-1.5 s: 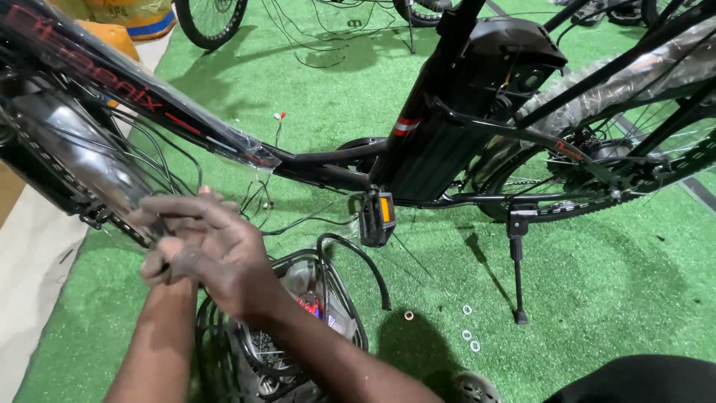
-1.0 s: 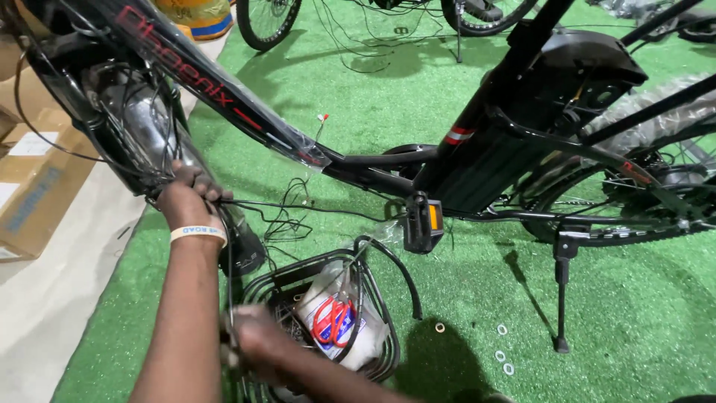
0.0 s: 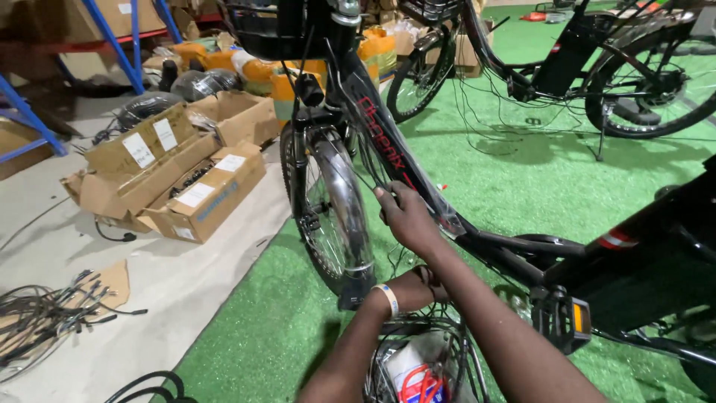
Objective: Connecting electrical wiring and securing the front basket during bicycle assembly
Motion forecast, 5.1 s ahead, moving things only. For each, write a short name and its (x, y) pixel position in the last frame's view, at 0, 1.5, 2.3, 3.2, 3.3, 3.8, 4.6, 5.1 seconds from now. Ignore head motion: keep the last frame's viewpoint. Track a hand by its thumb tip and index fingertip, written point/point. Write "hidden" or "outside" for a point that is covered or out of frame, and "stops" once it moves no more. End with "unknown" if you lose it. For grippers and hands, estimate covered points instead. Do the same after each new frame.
bundle of thin black cables: (401, 241) (369, 237) (333, 199) (391, 211) (378, 191) (348, 161) (360, 170) (367, 185)
black spiral cable wrap: (468, 341) (468, 341) (478, 327) (471, 306) (468, 303) (455, 290) (434, 268) (433, 271)
left hand: (444, 293)/(442, 297) (356, 187)/(370, 196) (341, 192)/(348, 186) (377, 210)/(384, 221) (355, 185)/(375, 197) (353, 148)/(361, 147) (362, 160)/(374, 157) (383, 171)/(383, 166)
right hand: (382, 186)/(380, 199) (485, 281)/(482, 246) (388, 316)/(391, 323) (370, 167)/(375, 157) (371, 173)/(374, 165) (361, 211)/(370, 209) (396, 171)/(382, 150) (396, 177)/(383, 193)

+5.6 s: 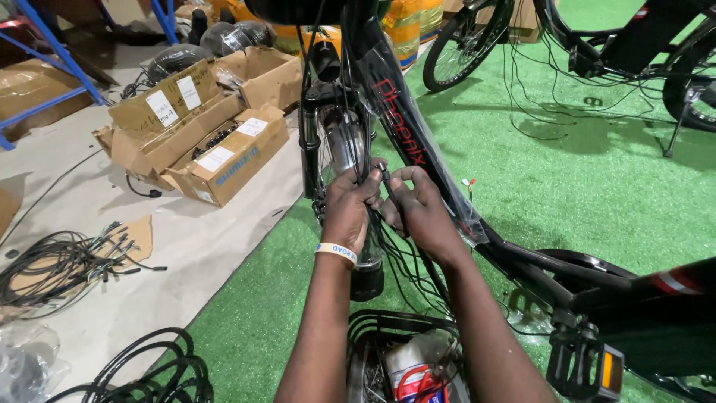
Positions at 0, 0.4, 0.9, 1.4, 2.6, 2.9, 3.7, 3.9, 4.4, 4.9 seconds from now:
bundle of thin black cables: (364, 185) (362, 187) (359, 185) (357, 189) (358, 198) (359, 201) (366, 202) (370, 201) (356, 197) (347, 197)
black spiral cable wrap: (434, 280) (432, 284) (429, 291) (399, 288) (392, 297) (399, 297) (417, 288) (427, 282) (378, 296) (395, 292)
left hand: (381, 171)/(385, 162) (382, 176)/(381, 164) (374, 177)/(377, 164) (371, 185)/(376, 160) (382, 194)/(381, 180) (383, 205)/(387, 184) (396, 207)/(393, 187) (395, 202)/(395, 186) (369, 193)/(375, 187) (365, 194)/(367, 188)
right hand: (396, 182)/(390, 181) (391, 185)/(380, 157) (389, 184)/(374, 166) (379, 202)/(380, 180) (389, 200)/(387, 193) (390, 195)/(390, 189) (384, 175)/(382, 184) (393, 178)/(394, 185) (379, 227)/(382, 194) (375, 207)/(383, 206)

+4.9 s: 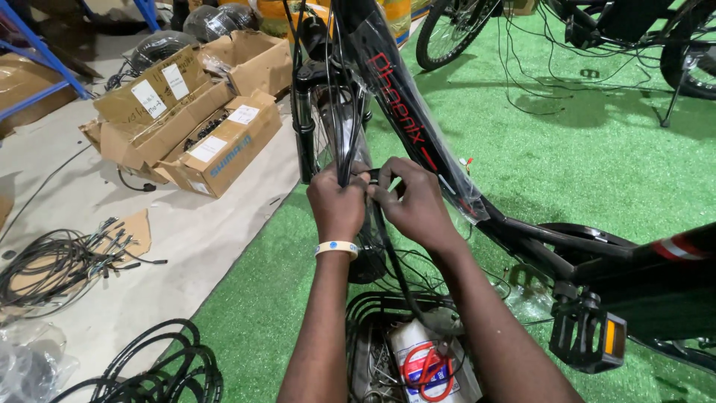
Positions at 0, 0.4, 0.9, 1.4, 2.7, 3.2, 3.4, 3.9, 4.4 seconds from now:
bundle of thin black cables: (345, 179) (352, 181) (357, 180) (360, 181) (362, 182) (360, 184) (361, 182) (356, 179) (370, 178)
black spiral cable wrap: (397, 272) (408, 280) (378, 166) (381, 171) (408, 252) (376, 171) (375, 173) (371, 169) (380, 157)
left hand: (363, 176)/(365, 169) (372, 177)/(371, 169) (376, 177)/(383, 179) (370, 179)/(372, 193) (370, 172)/(371, 182) (381, 182)/(379, 193) (373, 181)/(372, 188) (369, 170)/(374, 179) (356, 171)/(368, 165)
right hand: (374, 188)/(381, 186) (387, 187)/(399, 171) (388, 176)/(396, 162) (381, 181)/(373, 153) (396, 183)/(388, 183) (393, 177)/(386, 175) (392, 187)/(386, 184) (386, 175)/(382, 179) (393, 175)/(398, 154)

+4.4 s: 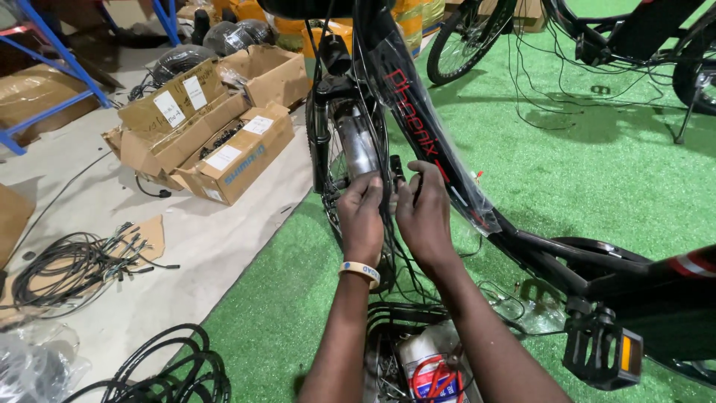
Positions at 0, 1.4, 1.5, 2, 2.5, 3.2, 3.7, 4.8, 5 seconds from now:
bundle of thin black cables: (385, 188) (367, 180) (368, 178) (373, 184) (373, 186) (375, 180) (374, 179) (382, 179) (384, 179)
black spiral cable wrap: (396, 168) (379, 174) (382, 172) (384, 178) (404, 256) (381, 202) (401, 251) (386, 207) (388, 207)
left hand: (372, 181)/(383, 176) (367, 184)/(368, 171) (369, 185)/(372, 173) (379, 183)/(378, 176) (372, 194)/(370, 175) (377, 191)/(366, 159) (366, 190)/(375, 169) stops
right hand: (408, 185)/(413, 165) (387, 191)/(381, 191) (388, 190)/(387, 194) (388, 187)/(386, 180) (390, 188)/(391, 166) (380, 175)/(374, 176) (381, 173)/(377, 174) (386, 192)/(385, 167) (388, 189)/(394, 180)

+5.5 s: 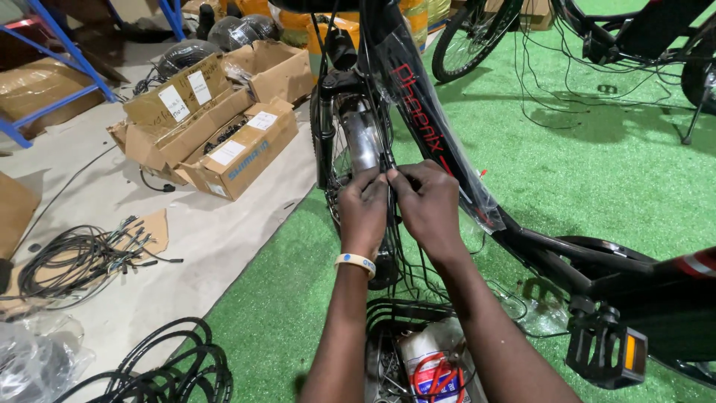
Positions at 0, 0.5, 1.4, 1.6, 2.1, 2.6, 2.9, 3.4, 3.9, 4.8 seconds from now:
bundle of thin black cables: (389, 177) (390, 177) (391, 178) (393, 177) (387, 181) (396, 177) (394, 174) (402, 170) (401, 165) (392, 167)
black spiral cable wrap: (393, 213) (396, 209) (416, 254) (416, 255) (404, 252) (405, 212) (420, 243) (431, 246) (428, 236) (423, 247)
left hand: (384, 179)/(384, 168) (385, 180)/(395, 189) (381, 180)/(385, 189) (380, 177)/(386, 186) (375, 177)/(384, 182) (385, 175)/(396, 184) (384, 179)/(392, 184) (397, 177)/(407, 185) (394, 171)/(403, 173) (389, 164)/(389, 157)
right hand: (392, 173)/(391, 172) (396, 162)/(389, 162) (406, 181)/(398, 182) (406, 184)/(398, 184) (393, 191)/(393, 175) (408, 162)/(401, 167) (399, 164)/(400, 156) (407, 172)/(408, 167) (404, 165)/(406, 156) (397, 177)/(392, 144)

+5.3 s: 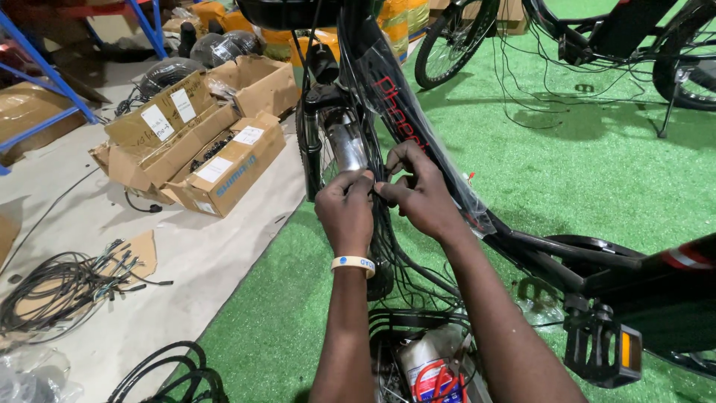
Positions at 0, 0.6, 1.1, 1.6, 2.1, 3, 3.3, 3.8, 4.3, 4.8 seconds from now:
bundle of thin black cables: (377, 179) (373, 183) (379, 179) (380, 181) (371, 181) (381, 185) (377, 186) (366, 195) (378, 188) (383, 188)
black spiral cable wrap: (403, 257) (405, 256) (411, 254) (386, 214) (381, 217) (409, 264) (398, 268) (375, 214) (387, 234) (380, 231)
left hand: (367, 177)/(371, 172) (357, 178)/(359, 174) (370, 179)/(366, 169) (375, 179)/(372, 171) (365, 183)/(378, 182) (371, 181)/(380, 181) (366, 182)/(372, 178) (353, 184)/(352, 178) (374, 183)/(370, 180) (384, 185)/(379, 193)
right hand: (382, 183)/(390, 163) (390, 186)/(374, 161) (394, 189)/(383, 184) (388, 173)/(379, 164) (387, 183)/(380, 170) (396, 193)/(394, 180) (388, 211)/(386, 195) (376, 209)/(374, 207) (385, 189)/(378, 189) (396, 186)/(386, 181)

